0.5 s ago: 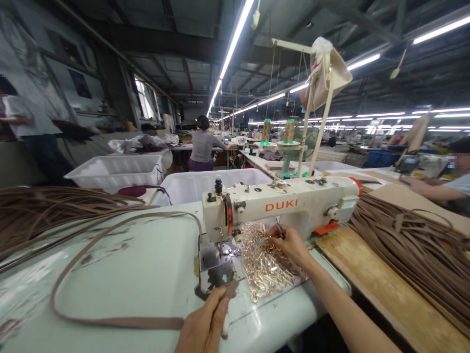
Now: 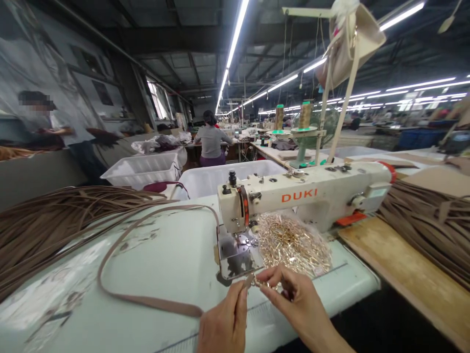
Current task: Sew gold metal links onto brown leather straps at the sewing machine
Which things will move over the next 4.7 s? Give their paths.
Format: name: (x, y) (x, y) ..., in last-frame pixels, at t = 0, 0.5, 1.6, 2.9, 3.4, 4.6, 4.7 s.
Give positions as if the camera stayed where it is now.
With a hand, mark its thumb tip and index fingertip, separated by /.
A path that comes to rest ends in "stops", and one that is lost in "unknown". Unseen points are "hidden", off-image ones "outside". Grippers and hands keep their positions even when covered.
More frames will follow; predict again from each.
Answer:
brown leather strap: (103, 275) (93, 284) (93, 278) (142, 224) (150, 220) (148, 222) (148, 223)
gold metal clasp link: (257, 282) (252, 296) (245, 295) hidden hidden (239, 248) (238, 250)
left hand: (243, 297)/(247, 286) (241, 296)/(245, 276) (235, 290)/(238, 300) (234, 248)/(242, 247) (232, 245)/(238, 243) stops
right hand: (263, 287)/(271, 292) (260, 307)/(263, 311) (244, 294)/(247, 303) (245, 251)/(240, 248) (251, 251)/(242, 249) (247, 242)/(249, 238) (246, 242)/(248, 237)

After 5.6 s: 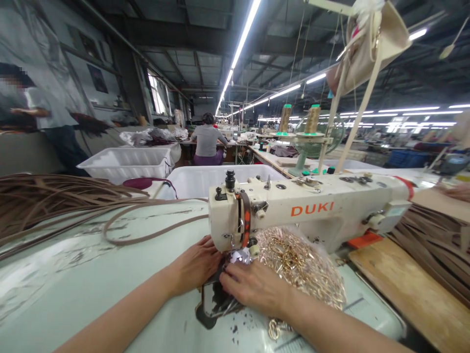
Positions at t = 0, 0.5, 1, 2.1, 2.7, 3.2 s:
brown leather strap: (106, 233) (69, 275) (77, 271) (170, 234) (170, 235) (192, 248)
left hand: (222, 261)/(221, 267) (210, 270)/(226, 265) (219, 263)/(227, 262) (218, 263)/(228, 260) (218, 261)/(225, 261) (239, 314)/(243, 339)
right hand: (230, 287)/(227, 284) (251, 257)/(252, 257) (242, 260)/(239, 260) (247, 262)/(241, 261) (248, 263)/(242, 263) (240, 264)/(240, 254)

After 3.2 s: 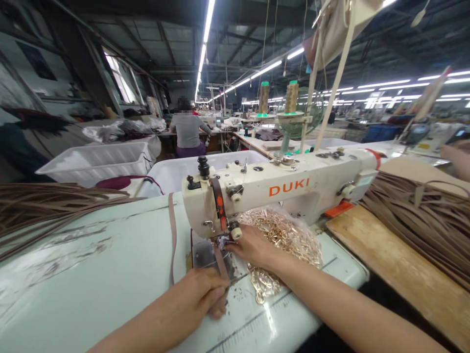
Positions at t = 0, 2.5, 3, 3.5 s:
brown leather strap: (174, 240) (161, 246) (163, 246) (166, 240)
left hand: (225, 291)/(230, 310) (210, 276)/(224, 259) (214, 277)/(225, 259) (215, 279)/(227, 260)
right hand: (227, 247)/(227, 238) (376, 156)/(383, 172) (376, 150)/(380, 167) (311, 217)/(313, 203)

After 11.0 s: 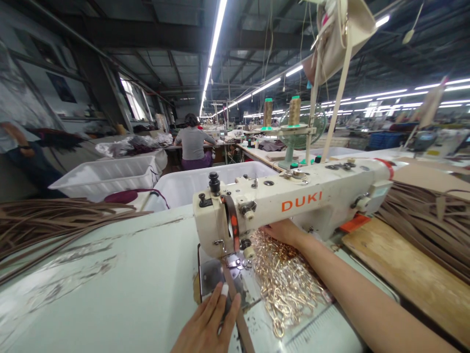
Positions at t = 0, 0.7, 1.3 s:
brown leather strap: (233, 292) (238, 308) (239, 306)
left hand: (213, 325)/(239, 300) outside/(238, 304) (247, 350)/(240, 304)

